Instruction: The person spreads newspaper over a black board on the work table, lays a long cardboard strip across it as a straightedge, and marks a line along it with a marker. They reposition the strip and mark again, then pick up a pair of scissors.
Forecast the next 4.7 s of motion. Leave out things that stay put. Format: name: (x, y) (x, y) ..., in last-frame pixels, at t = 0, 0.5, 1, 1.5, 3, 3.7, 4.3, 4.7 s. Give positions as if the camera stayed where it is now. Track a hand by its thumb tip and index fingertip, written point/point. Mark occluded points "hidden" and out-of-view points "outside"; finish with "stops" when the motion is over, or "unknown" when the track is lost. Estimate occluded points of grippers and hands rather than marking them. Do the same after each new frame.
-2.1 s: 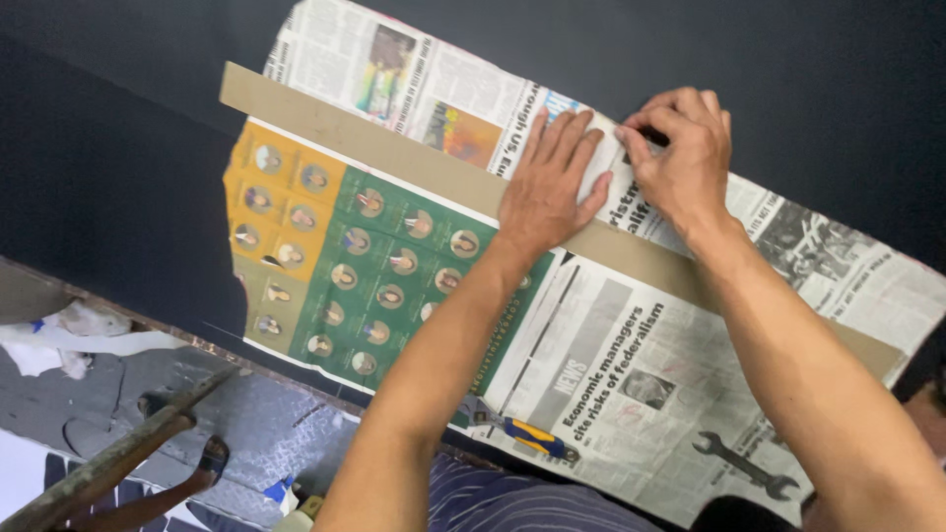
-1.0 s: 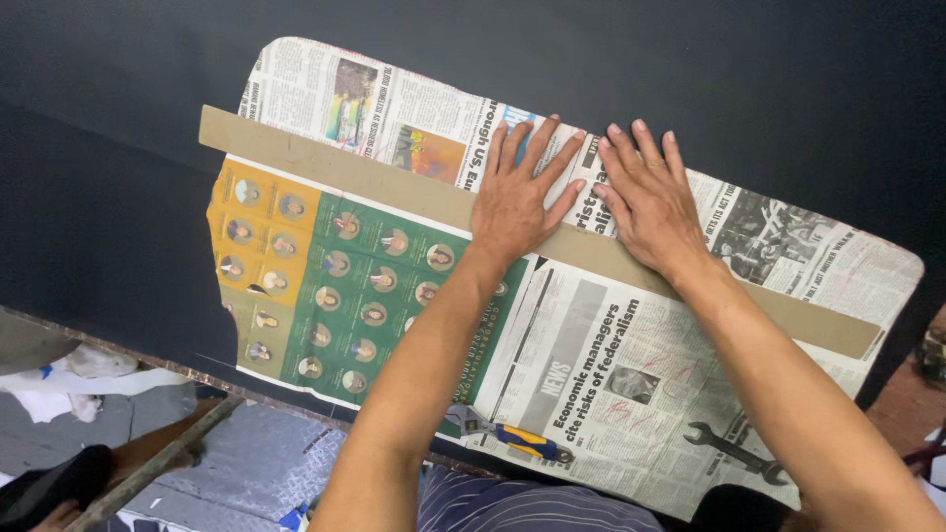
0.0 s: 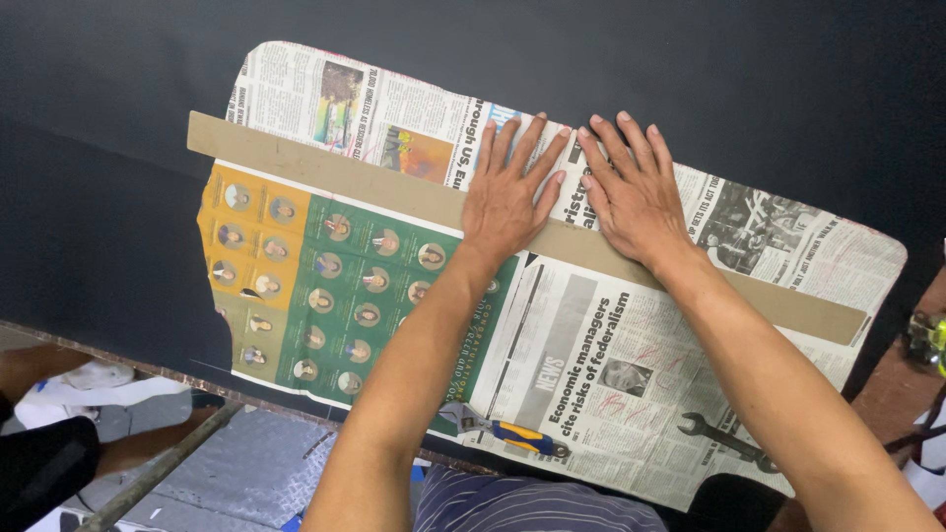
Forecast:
white marking pencil: hidden hidden outside outside outside outside (935, 247) (925, 136)
long cardboard strip: (535, 232) (535, 232) (535, 232) (536, 232) (559, 212) (535, 208) stops
left hand: (562, 175)/(567, 128) (563, 177)/(566, 130) (577, 157)/(567, 127) (577, 147)/(567, 123) (553, 136)/(542, 115) (556, 137)/(543, 116) (564, 142)/(551, 130) (573, 148)/(562, 128)
right hand: (585, 181)/(581, 132) (584, 182)/(580, 132) (597, 178)/(599, 124) (775, 327)/(798, 295) (721, 272)/(746, 234) outside (932, 262)/(944, 244) (935, 120)/outside

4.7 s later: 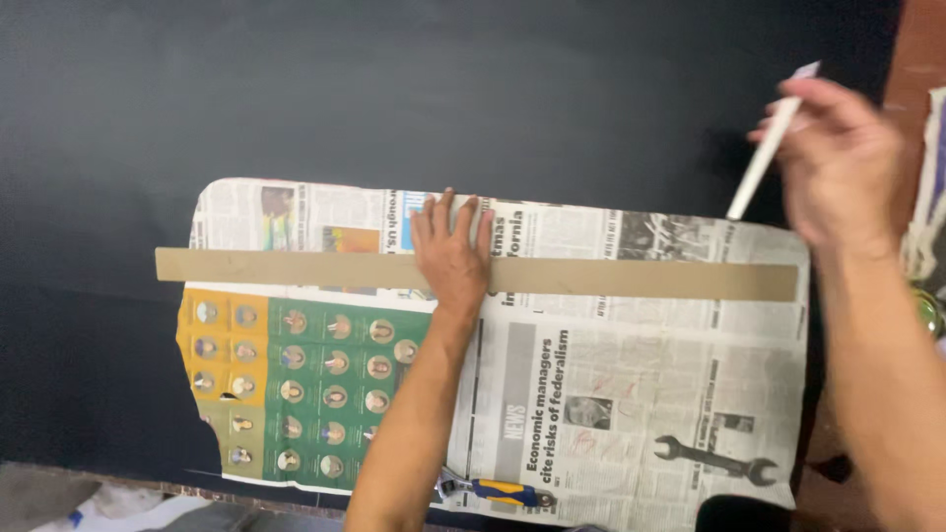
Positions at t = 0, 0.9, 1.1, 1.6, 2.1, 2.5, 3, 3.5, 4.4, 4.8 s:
white marking pencil: (769, 145) (545, 200) (541, 195) (544, 200) (538, 200) (613, 233) (794, 475) (824, 475) outside (902, 518)
left hand: (487, 212)/(473, 198) (494, 217)/(474, 202) (496, 217)/(475, 203) (496, 217)/(475, 203) (494, 217)/(474, 202) (491, 213)/(474, 198) (461, 329)/(438, 300) (386, 510)/(365, 494) outside/(460, 518) outside
right hand: (775, 129)/(779, 101) (501, 201)/(497, 193) (502, 196)/(499, 188) (500, 200)/(497, 193) (499, 194)/(495, 187) (583, 205)/(570, 187) (764, 426)/(758, 408) (793, 438)/(791, 419) outside/(856, 522) (888, 500)/(915, 473)

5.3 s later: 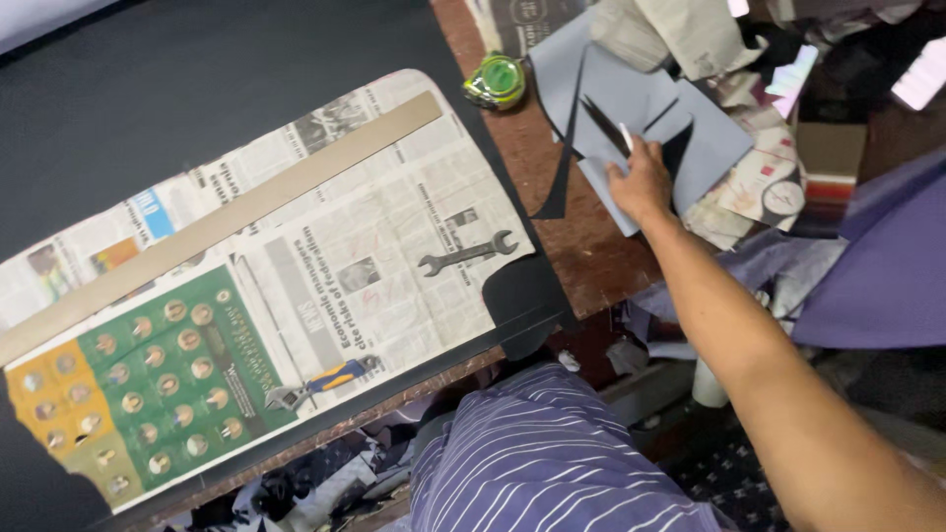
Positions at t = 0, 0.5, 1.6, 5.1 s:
white marking pencil: (628, 140) (644, 197) (572, 222) (309, 293)
red-handled scissors: (615, 136) (631, 154) (551, 199) hidden
left hand: (421, 499)/(416, 484) (418, 486)/(413, 473) (412, 463)/(403, 452) outside
right hand: (607, 162)/(628, 129) (627, 203)/(647, 173) (567, 225)/(575, 198) (308, 303)/(310, 290)

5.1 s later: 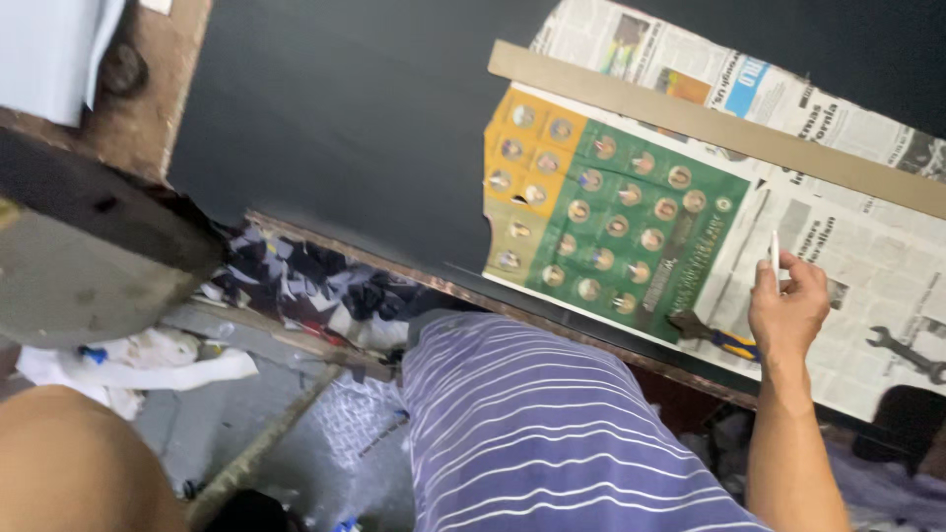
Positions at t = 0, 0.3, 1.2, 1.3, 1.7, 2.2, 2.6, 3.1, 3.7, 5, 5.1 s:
white marking pencil: (774, 262) (637, 253) (549, 233) stops
left hand: (235, 531)/outside outside (496, 152)/(484, 128) (498, 150)/(490, 133) (501, 166)/(492, 161) (495, 183)/(486, 155) (498, 187)/(472, 135) (487, 189)/(480, 146) (475, 190)/(509, 163) (485, 214)/(501, 144) (493, 192)/(505, 142)
right hand: (764, 268)/(775, 259) (629, 256)/(638, 244) (541, 237)/(551, 236) stops

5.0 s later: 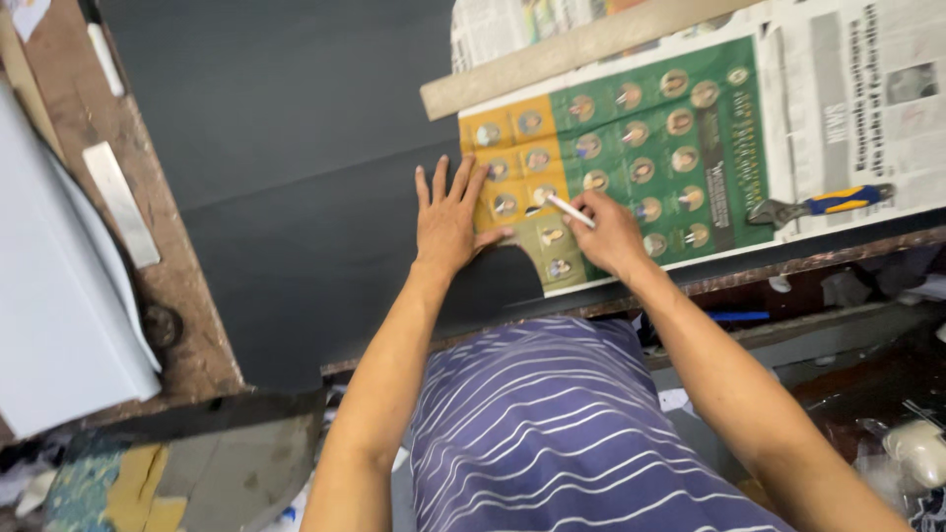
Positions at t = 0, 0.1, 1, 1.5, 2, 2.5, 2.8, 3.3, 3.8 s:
white marking pencil: (572, 211) (569, 211) (696, 265) (702, 270) (703, 271) (699, 286) (719, 314) (878, 115) outside
left hand: (511, 235)/(484, 167) (504, 211)/(486, 162) (533, 79)/(537, 29) (532, 68)/(537, 27) (539, 22)/outside outside outside outside outside
right hand: (568, 219)/(574, 212) (567, 219)/(574, 212) (690, 258)/(751, 239) (680, 263)/(746, 244) (684, 263)/(743, 244) (688, 269)/(748, 243) (733, 286)/(760, 241) (922, 92)/(935, 60) outside

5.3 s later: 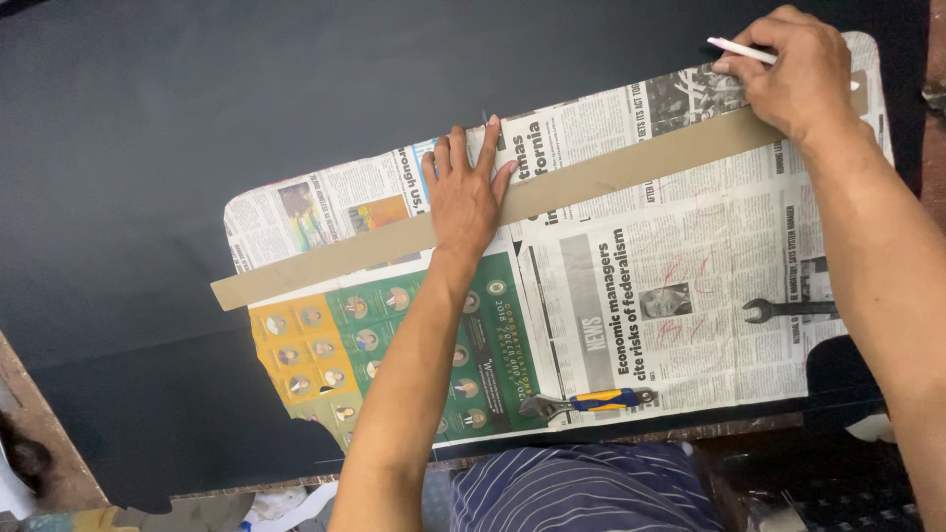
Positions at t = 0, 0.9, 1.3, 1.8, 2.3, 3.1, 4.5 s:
white marking pencil: (743, 50) (744, 50) (743, 47) (689, 174) (663, 274) stops
left hand: (513, 164)/(493, 120) (512, 165)/(481, 131) (508, 162)/(484, 131) (506, 159)/(481, 123) (425, 342)/(401, 316) (386, 281)/(343, 258) (330, 227)/(315, 202)
right hand: (714, 61)/(727, 54) (719, 61)/(733, 51) (715, 57)/(726, 53) (669, 176)/(664, 153) (860, 323)/(871, 303) (766, 341)/(775, 320) (543, 218)/(504, 194)

